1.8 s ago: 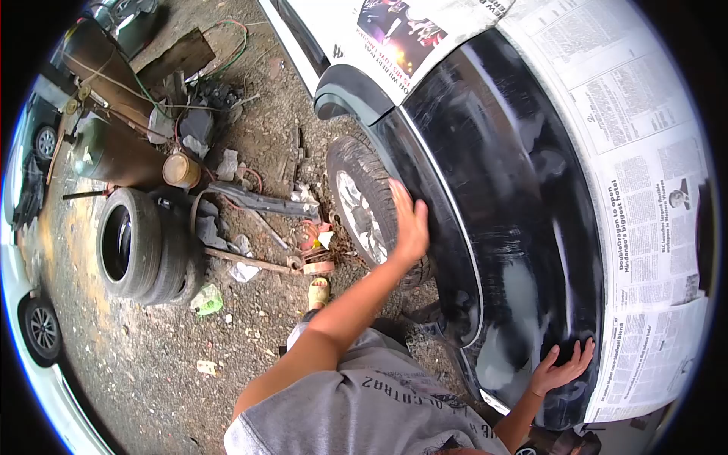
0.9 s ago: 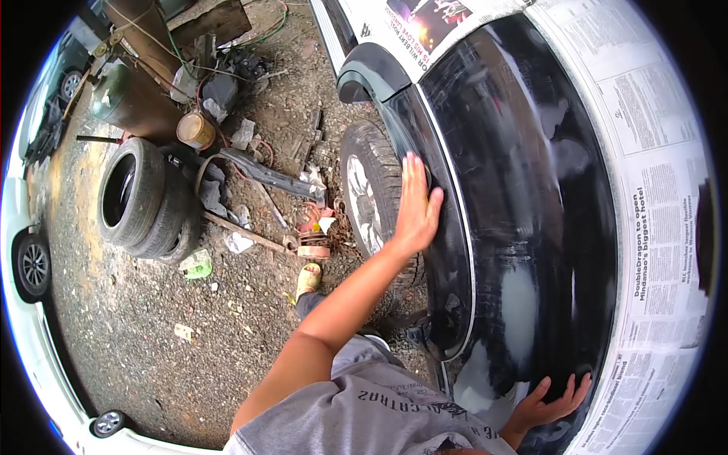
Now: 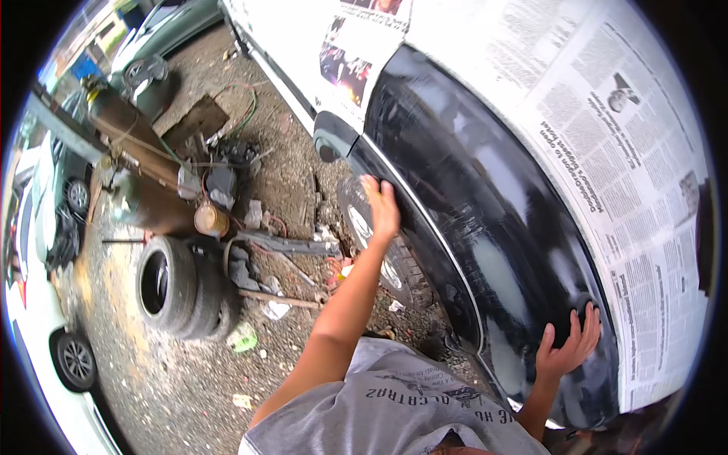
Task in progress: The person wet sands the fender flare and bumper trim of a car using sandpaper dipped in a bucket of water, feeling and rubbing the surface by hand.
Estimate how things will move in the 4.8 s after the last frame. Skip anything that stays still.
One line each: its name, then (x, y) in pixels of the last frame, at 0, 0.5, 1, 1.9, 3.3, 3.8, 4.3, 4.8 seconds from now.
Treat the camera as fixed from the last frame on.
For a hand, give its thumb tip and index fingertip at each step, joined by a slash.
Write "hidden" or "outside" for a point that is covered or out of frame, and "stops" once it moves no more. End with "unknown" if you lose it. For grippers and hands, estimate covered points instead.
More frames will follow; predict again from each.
left hand: (385, 182)/(364, 175) (366, 155)/(348, 153) (375, 173)/(358, 167) (365, 174)/(353, 158) (362, 171)/(352, 170) (329, 146)/(344, 147) (326, 142)/(341, 144) (361, 172)/(350, 172)

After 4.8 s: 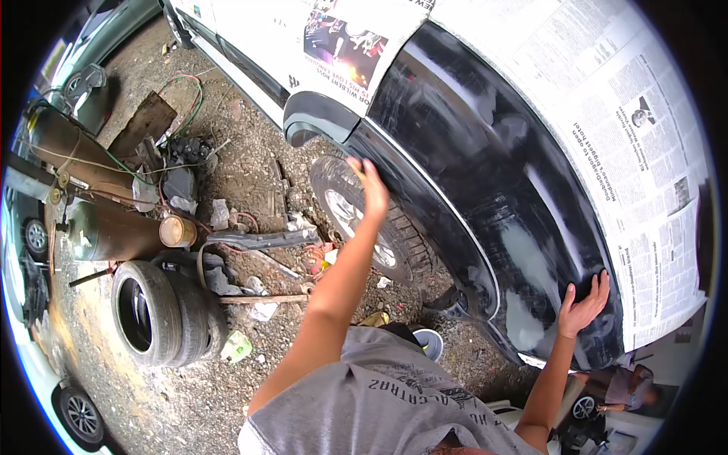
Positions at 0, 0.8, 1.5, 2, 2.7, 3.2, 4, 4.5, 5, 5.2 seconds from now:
dark sandpaper pad: (363, 173) (361, 170) (359, 167) (394, 210) hidden hidden (464, 451) (401, 454) outside outside
left hand: (367, 160)/(347, 159) (380, 150)/(361, 128) (366, 151)/(346, 149) (406, 197)/(382, 185) (343, 317)/(338, 318) (354, 381)/(347, 376) (461, 452)/(458, 446) (410, 410)/(402, 399) (412, 401)/(401, 395) (418, 399)/(407, 394)
right hand: (576, 284)/(597, 274) (576, 283)/(598, 273) (576, 282)/(598, 274) (576, 283)/(603, 273) (590, 354)/(606, 357) (415, 436)/(417, 434) outside/(455, 450) outside/(397, 452) outside outside/(398, 454)

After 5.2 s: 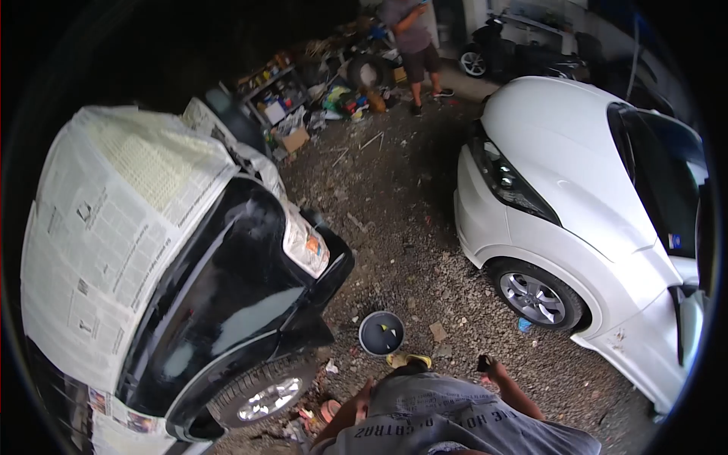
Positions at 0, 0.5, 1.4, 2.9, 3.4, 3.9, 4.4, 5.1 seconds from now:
dark sandpaper pad: (485, 363) (480, 324) (440, 271) (428, 298) (428, 307) (436, 288) (438, 220) (423, 175)
gray water bucket: (381, 333) (381, 333) (381, 333) (381, 333) (381, 333) (385, 324) (406, 261) (362, 200)
left hand: (375, 378)/(376, 385) (238, 286)/(218, 281) (254, 227)/(222, 234) (377, 313)/(373, 316) (381, 310)/(372, 314) (378, 315)/(383, 318) (393, 250)/(398, 255) (355, 191)/(359, 194)
right hand: (484, 369)/(483, 363) (482, 328)/(480, 330) (445, 278)/(447, 279) (429, 295)/(427, 308) (428, 304)/(426, 318) (435, 289)/(437, 295) (442, 220)/(444, 220) (423, 174)/(427, 174)

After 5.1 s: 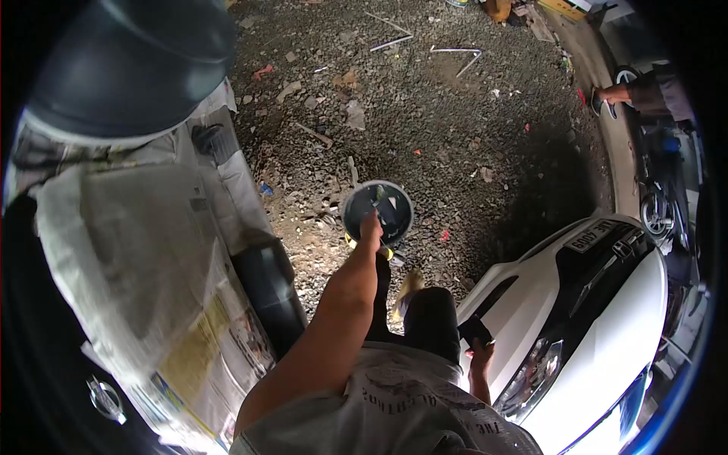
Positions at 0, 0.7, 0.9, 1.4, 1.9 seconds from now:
dark sandpaper pad: (474, 332) (484, 221) (467, 171) (407, 143) (375, 148)
gray water bucket: (378, 213) (304, 171) stops
left hand: (374, 207)/(378, 216) (284, 173)/(290, 175) (292, 181)/(295, 187) (371, 196)/(364, 199) (368, 197)/(373, 210)
right hand: (476, 337)/(479, 334) (483, 223)/(480, 232) (469, 174)/(465, 192) (408, 146)/(420, 171) (378, 147)/(378, 155)

